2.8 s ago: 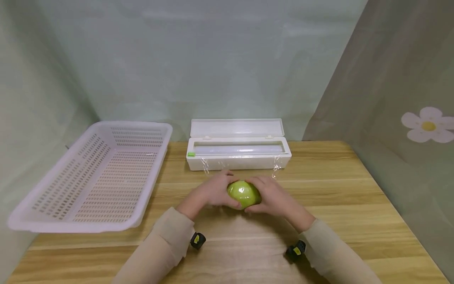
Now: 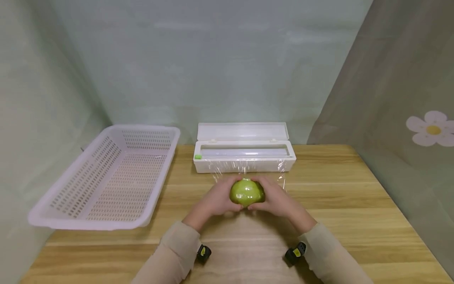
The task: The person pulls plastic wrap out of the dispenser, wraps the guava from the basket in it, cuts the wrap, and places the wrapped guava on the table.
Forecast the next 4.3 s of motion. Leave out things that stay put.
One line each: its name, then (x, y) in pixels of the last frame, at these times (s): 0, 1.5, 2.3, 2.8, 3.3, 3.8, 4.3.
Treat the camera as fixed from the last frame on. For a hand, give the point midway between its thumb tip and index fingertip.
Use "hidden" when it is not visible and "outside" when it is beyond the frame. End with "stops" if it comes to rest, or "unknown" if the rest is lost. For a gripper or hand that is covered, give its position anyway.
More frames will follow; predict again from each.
green guava: (246, 192) (247, 196) (249, 201) (247, 197) (247, 194) (245, 189) (245, 186)
left hand: (235, 193) (236, 200) (237, 203) (237, 196) (236, 192) (234, 190) (232, 185)
right hand: (241, 193) (243, 197) (244, 203) (243, 200) (241, 196) (242, 190) (243, 186)

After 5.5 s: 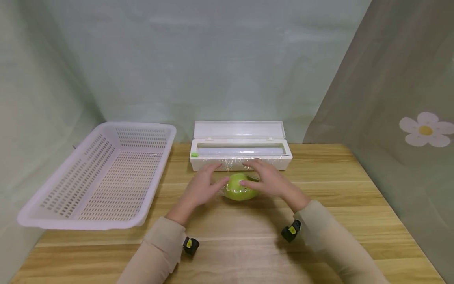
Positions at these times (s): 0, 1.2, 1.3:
left hand: (218, 170) (193, 154) (194, 155)
right hand: (233, 174) (203, 157) (200, 157)

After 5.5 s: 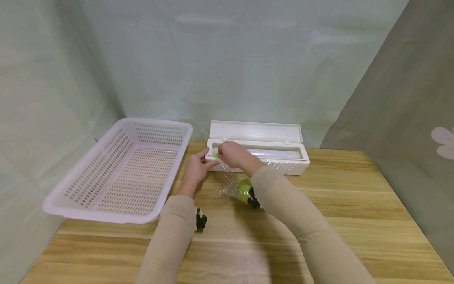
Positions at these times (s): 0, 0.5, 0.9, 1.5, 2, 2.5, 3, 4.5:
small green slide cutter: (216, 155) (217, 155) (219, 155) (220, 155) (221, 155) (222, 156) (224, 155) (226, 156)
right hand: (211, 157) (212, 157) (214, 157) (215, 157) (216, 157) (217, 157) stops

